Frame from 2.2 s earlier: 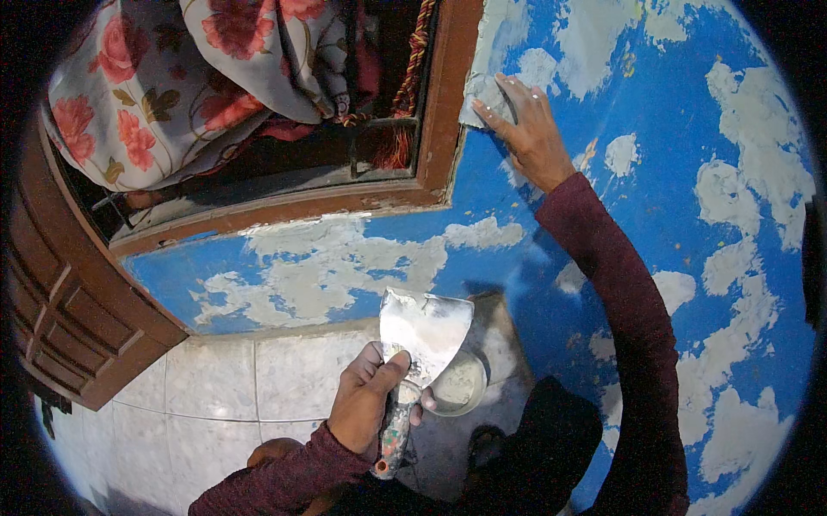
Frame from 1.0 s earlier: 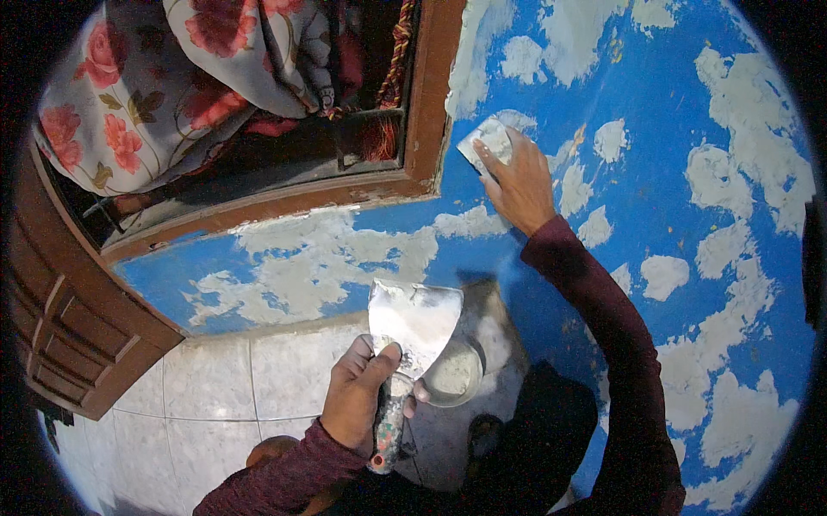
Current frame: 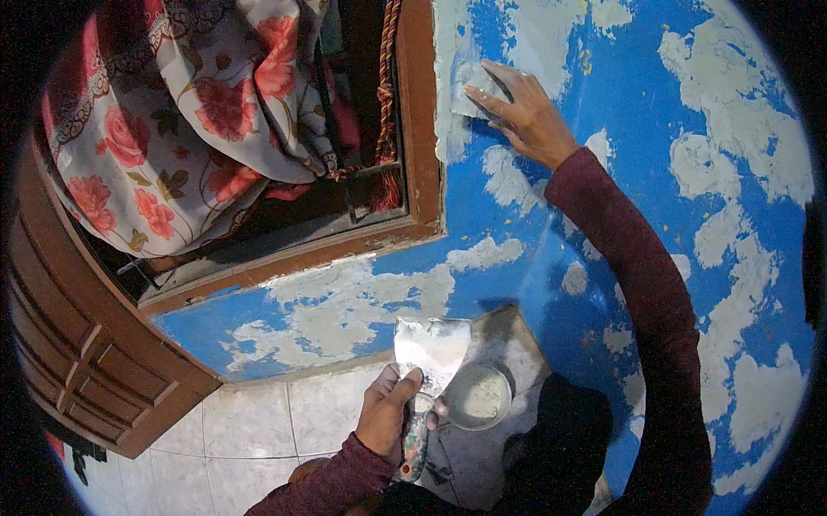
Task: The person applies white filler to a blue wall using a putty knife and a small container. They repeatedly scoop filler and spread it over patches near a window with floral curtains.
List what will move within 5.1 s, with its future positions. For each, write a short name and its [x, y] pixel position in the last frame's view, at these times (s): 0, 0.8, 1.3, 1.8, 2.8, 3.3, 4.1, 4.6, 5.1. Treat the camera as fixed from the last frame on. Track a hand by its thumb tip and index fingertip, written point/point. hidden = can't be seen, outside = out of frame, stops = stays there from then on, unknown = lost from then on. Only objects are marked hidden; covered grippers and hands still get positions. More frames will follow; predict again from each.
putty knife with patterned handle: [425, 384] [423, 379] [425, 378] [432, 375] [431, 367] [434, 369] [433, 371] [429, 374] [419, 360]
flat scraper with orange grip: [481, 90] [518, 65] [468, 66] [492, 67] [485, 9] [499, 36] [495, 55] [482, 184] [511, 247]
left hand: [417, 373]/[426, 367] [414, 371]/[423, 365] [418, 369]/[427, 364] [423, 369]/[432, 363] [424, 359]/[432, 358] [428, 359]/[433, 364] [425, 361]/[433, 360] [422, 361]/[434, 364] [407, 353]/[418, 350]
right hand: [497, 114]/[466, 90] [524, 86]/[509, 56] [470, 96]/[459, 59] [492, 101]/[481, 60] [468, 34]/outside [488, 65]/[487, 23] [489, 88]/[486, 46] [483, 213]/[476, 177] [526, 262]/[508, 241]

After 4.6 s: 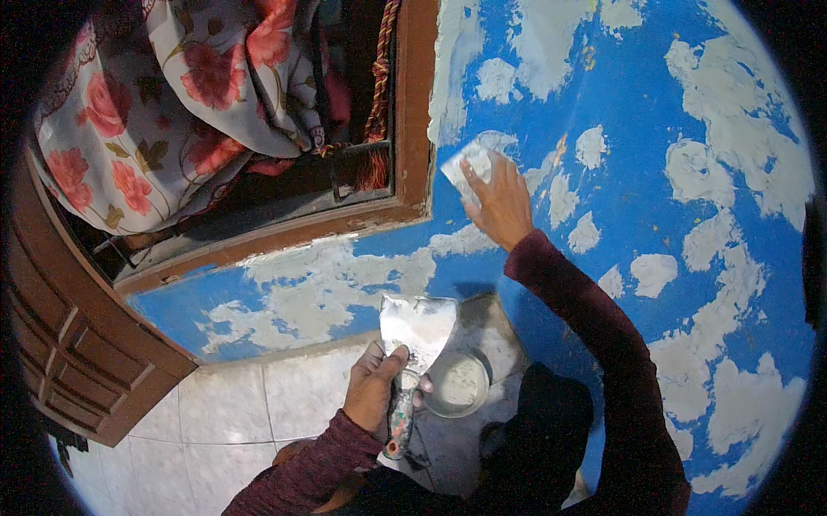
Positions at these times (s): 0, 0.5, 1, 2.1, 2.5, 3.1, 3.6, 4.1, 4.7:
putty knife with patterned handle: [411, 361] [400, 346] [414, 353] [410, 299] [367, 310] [412, 359] [397, 353] [390, 342] [414, 324]
flat scraper with orange grip: [472, 169] [498, 234] [461, 316] [484, 313] [504, 287] [468, 321] [469, 314] [513, 289] outside
left hand: [405, 348]/[416, 350] [389, 339]/[399, 335] [408, 342]/[413, 353] [382, 323]/[415, 286] [366, 323]/[364, 316] [410, 349]/[418, 364] [399, 348]/[401, 355] [386, 344]/[390, 350] [408, 326]/[409, 328]
right hand: [471, 198]/[466, 161] [513, 250]/[494, 228] [483, 345]/[450, 308] [523, 281]/[473, 285] [546, 265]/[489, 264] [497, 350]/[454, 314] [488, 349]/[462, 304] [521, 302]/[504, 282] outside

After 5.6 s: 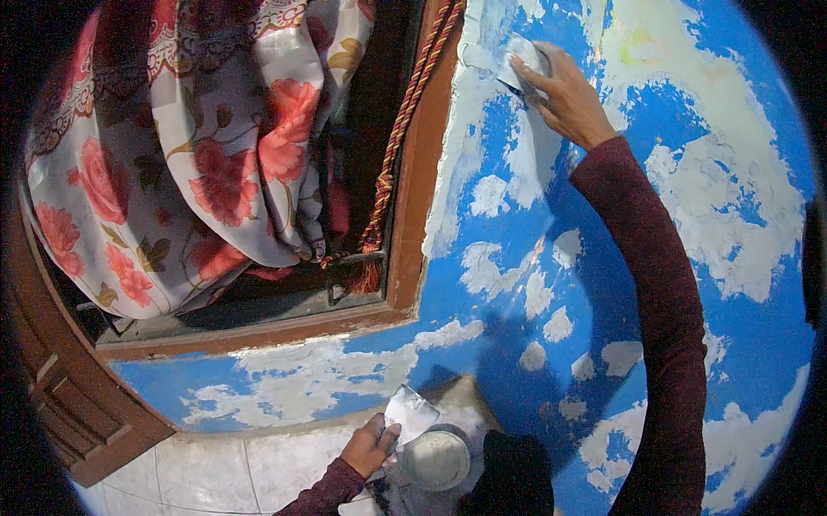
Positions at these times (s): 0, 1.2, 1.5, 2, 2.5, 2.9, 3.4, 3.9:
flat scraper with orange grip: [523, 67] [515, 107] [498, 63] [495, 128] [491, 70] [488, 152] [487, 93] [515, 102]
right hand: [532, 89]/[512, 58] [504, 131]/[504, 92] [484, 82]/[493, 47] [484, 155]/[481, 113] [475, 91]/[486, 54] [485, 185]/[480, 141] [504, 112]/[474, 88] [504, 124]/[511, 81]

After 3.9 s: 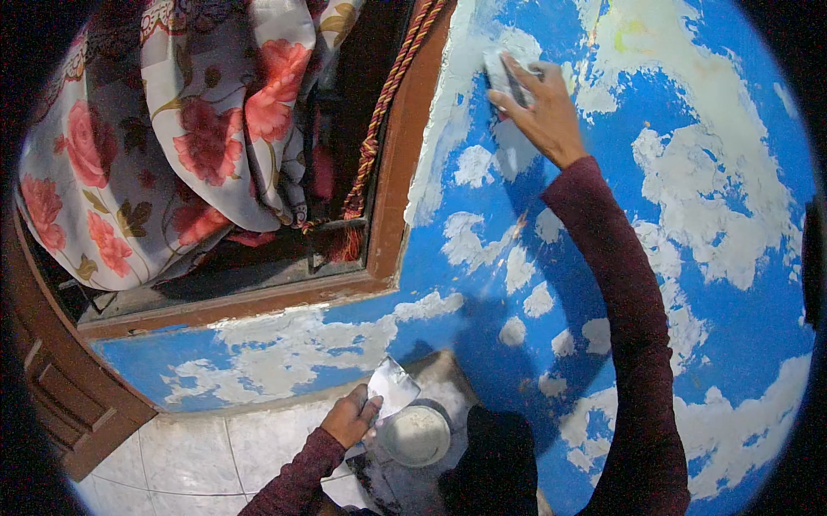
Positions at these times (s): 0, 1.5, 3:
flat scraper with orange grip: [509, 76] [474, 159] outside
right hand: [497, 97]/[507, 56] [463, 186]/[468, 140] [710, 28]/outside

